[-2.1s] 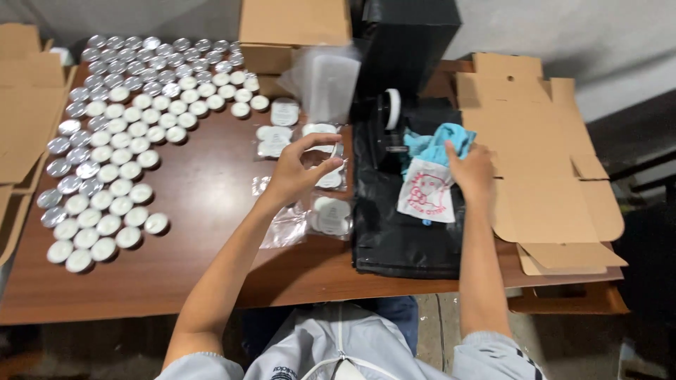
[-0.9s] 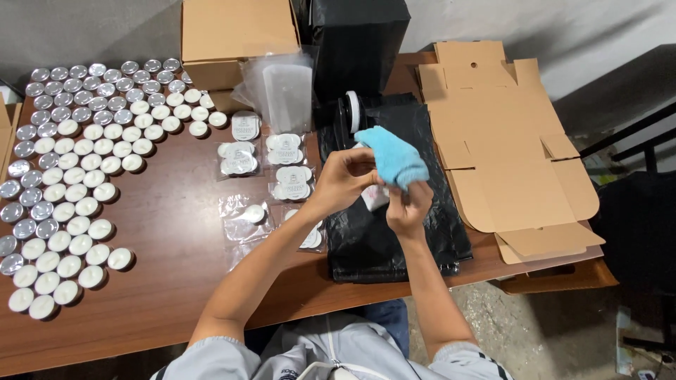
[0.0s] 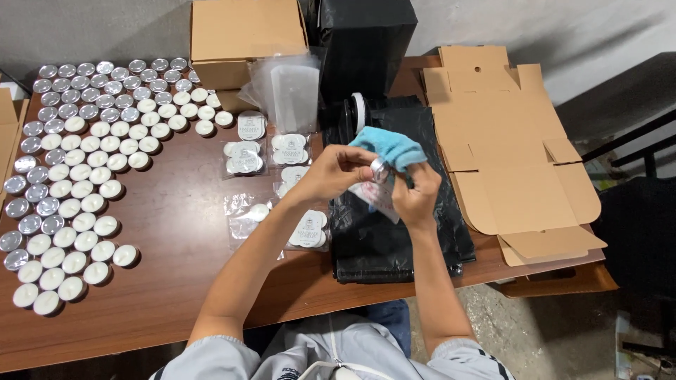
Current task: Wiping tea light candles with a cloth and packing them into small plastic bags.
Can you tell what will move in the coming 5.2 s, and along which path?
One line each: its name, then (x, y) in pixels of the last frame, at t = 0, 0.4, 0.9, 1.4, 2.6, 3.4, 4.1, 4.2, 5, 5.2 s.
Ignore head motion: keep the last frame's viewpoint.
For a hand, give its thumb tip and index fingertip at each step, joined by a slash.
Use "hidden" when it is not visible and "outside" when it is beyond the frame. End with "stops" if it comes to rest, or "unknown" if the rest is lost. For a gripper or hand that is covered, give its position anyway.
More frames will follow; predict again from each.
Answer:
blue cloth with white Hello Kitty panel: (389, 158) (380, 167) (384, 150) (381, 148) (384, 151) (383, 148) (376, 171) (375, 166) (371, 185) (374, 177)
white tea light candle in metal cup: (378, 168) (374, 147) (373, 150) (376, 157) (370, 151) (375, 152) hidden hidden (372, 157) (374, 158)
left hand: (385, 174)/(386, 160) (380, 152)/(379, 129) (377, 159)/(374, 133) (379, 165)/(378, 150) (374, 162)/(372, 138) (382, 162)/(376, 138) (367, 159)/(378, 148) (369, 160)/(381, 151) (379, 171)/(372, 142) (369, 165)/(377, 143)
right hand: (403, 159)/(394, 169) (388, 158)/(391, 145) (379, 155)/(377, 175) (394, 152)/(392, 174) (383, 167)/(377, 186) (391, 164)/(384, 170) (388, 153)/(381, 152) (381, 151)/(379, 148) (386, 153)/(377, 166) (391, 145)/(385, 159)

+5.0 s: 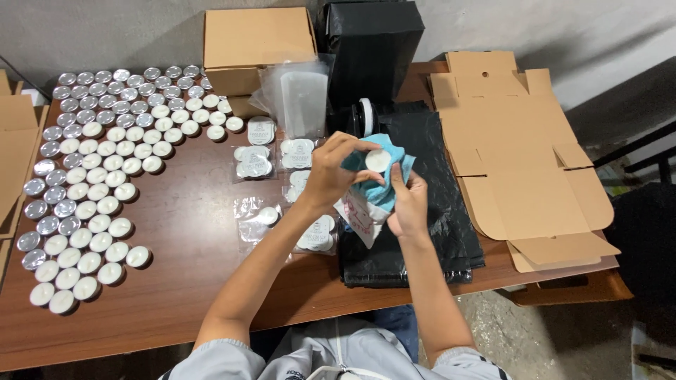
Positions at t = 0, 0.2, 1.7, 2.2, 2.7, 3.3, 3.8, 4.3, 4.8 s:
blue cloth with white Hello Kitty panel: (377, 188) (380, 180) (390, 166) (392, 176) (398, 175) (415, 167) (413, 173) stops
white tea light candle in metal cup: (377, 160) (379, 161) hidden (380, 157) (385, 157) (329, 175) (272, 215) (269, 231) (279, 241)
left hand: (385, 174)/(377, 146) (375, 169)/(382, 147) (380, 173)/(381, 153) (382, 163)/(384, 141) (385, 166)/(388, 143) (335, 188)/(334, 162) (277, 226)/(260, 194) (270, 241)/(257, 224) (254, 268)/(246, 255)
right hand: (391, 156)/(383, 170) (396, 148)/(390, 162) (401, 189)/(399, 212) (395, 181)/(398, 214) (400, 176)/(398, 208) (450, 168)/(452, 185) (302, 229)/(300, 198) (262, 251)/(259, 223) (278, 251)/(273, 231)

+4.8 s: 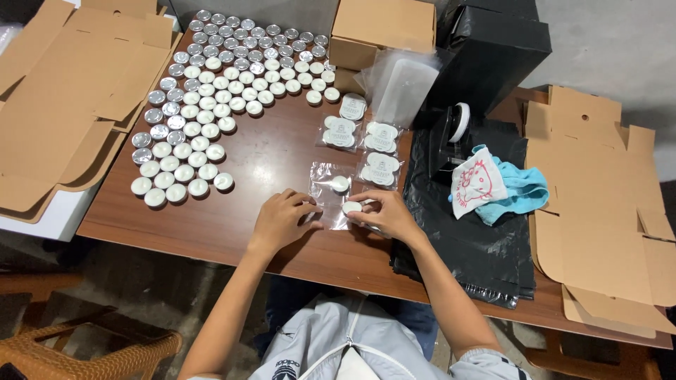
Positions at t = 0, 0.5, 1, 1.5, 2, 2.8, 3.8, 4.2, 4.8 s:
white tea light candle in metal cup: (352, 208) (335, 212) (338, 204) (329, 203) (327, 203) (329, 197) (326, 193) (319, 188) (317, 173)
small clear plastic bag: (331, 195) (300, 177) (306, 174) (308, 171) (312, 174) (316, 173) (318, 168) (315, 172) (315, 174)
white tea light candle in metal cup: (340, 184) (295, 163) (309, 157) (311, 154) (318, 160) (322, 159) stops
left hand: (319, 225)/(317, 211) (304, 209)/(303, 203) (312, 207)/(305, 186) (306, 191)/(302, 190) (304, 199)/(302, 195) (310, 202)/(312, 195) (314, 199)/(314, 195) (309, 199)/(310, 198) (309, 201)/(310, 199)
right hand: (350, 216)/(349, 198) (333, 220)/(332, 203) (335, 212)/(337, 197) (325, 210)/(326, 197) (324, 212)/(325, 198) (324, 207)/(329, 192) (328, 206)/(328, 192) (326, 208)/(322, 194) (313, 215)/(320, 192)

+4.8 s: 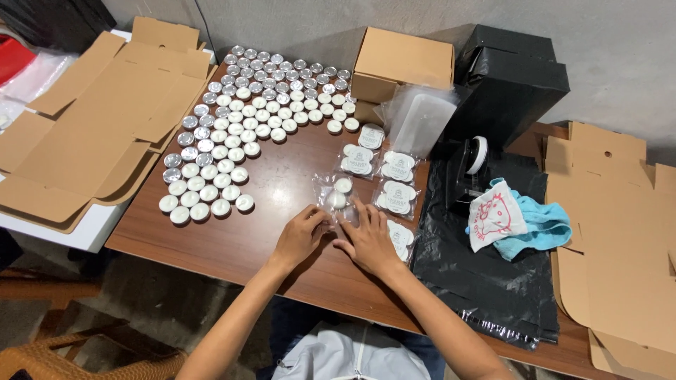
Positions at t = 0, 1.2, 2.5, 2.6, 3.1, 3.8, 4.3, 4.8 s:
left hand: (328, 226)/(329, 225) (332, 232)/(332, 228) (328, 200)/(327, 184) (328, 200)/(327, 185) (329, 201)/(327, 184) (326, 202)/(322, 188) (325, 205)/(319, 180) (323, 203)/(331, 190)
right hand: (331, 241)/(339, 218) (336, 216)/(337, 203) (333, 201)/(334, 185) (333, 202)/(334, 185) (334, 200)/(335, 186) (354, 204)/(352, 194) (339, 206)/(341, 199) (356, 210)/(353, 197)

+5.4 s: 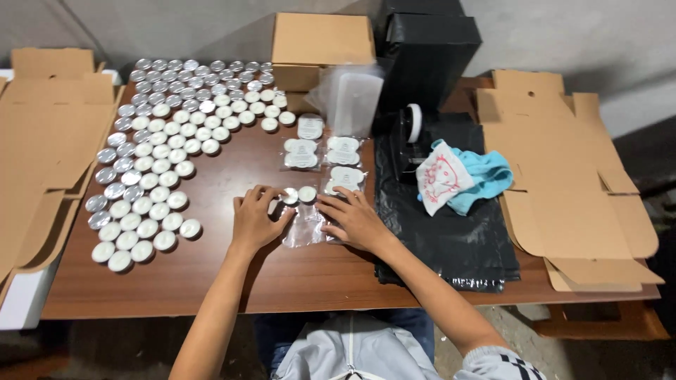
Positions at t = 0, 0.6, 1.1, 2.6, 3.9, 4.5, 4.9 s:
blue cloth with white Hello Kitty panel: (463, 177) (463, 177) (463, 177) (479, 184) (496, 173) (431, 199) (436, 198)
white tea light candle in metal cup: (190, 228) (190, 228) hidden (426, 153) (445, 156) stops
left hand: (292, 211)/(285, 197) (287, 207)/(281, 188) (202, 231)/(195, 219) (426, 164)/(430, 140) (445, 165)/(449, 140) (443, 165)/(443, 139) (438, 167)/(443, 149)
right hand: (320, 229)/(316, 206) (326, 221)/(324, 203) (326, 220)/(324, 201) (480, 184)/(507, 173) (509, 179)/(537, 145) (445, 176)/(440, 171) (454, 160)/(447, 155)

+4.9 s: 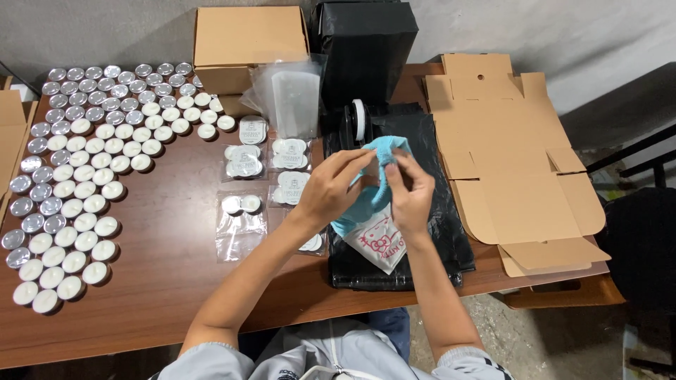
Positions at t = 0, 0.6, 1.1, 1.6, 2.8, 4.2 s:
blue cloth with white Hello Kitty panel: (373, 205) (374, 208) (375, 209) (368, 208) (366, 205) (362, 196)
white tea light candle in metal cup: (374, 163) (376, 166) (372, 164) (368, 162) (372, 161) (361, 158)
left hand: (374, 170)/(375, 152) (375, 171)/(377, 145) (372, 171)/(384, 156) (375, 170)/(371, 144) (376, 171)/(372, 145) (363, 163)/(362, 141)
right hand: (386, 164)/(380, 158) (383, 166)/(378, 152) (387, 160)/(382, 156) (370, 168)/(374, 159) (384, 178)/(377, 192) (381, 165)/(371, 152)

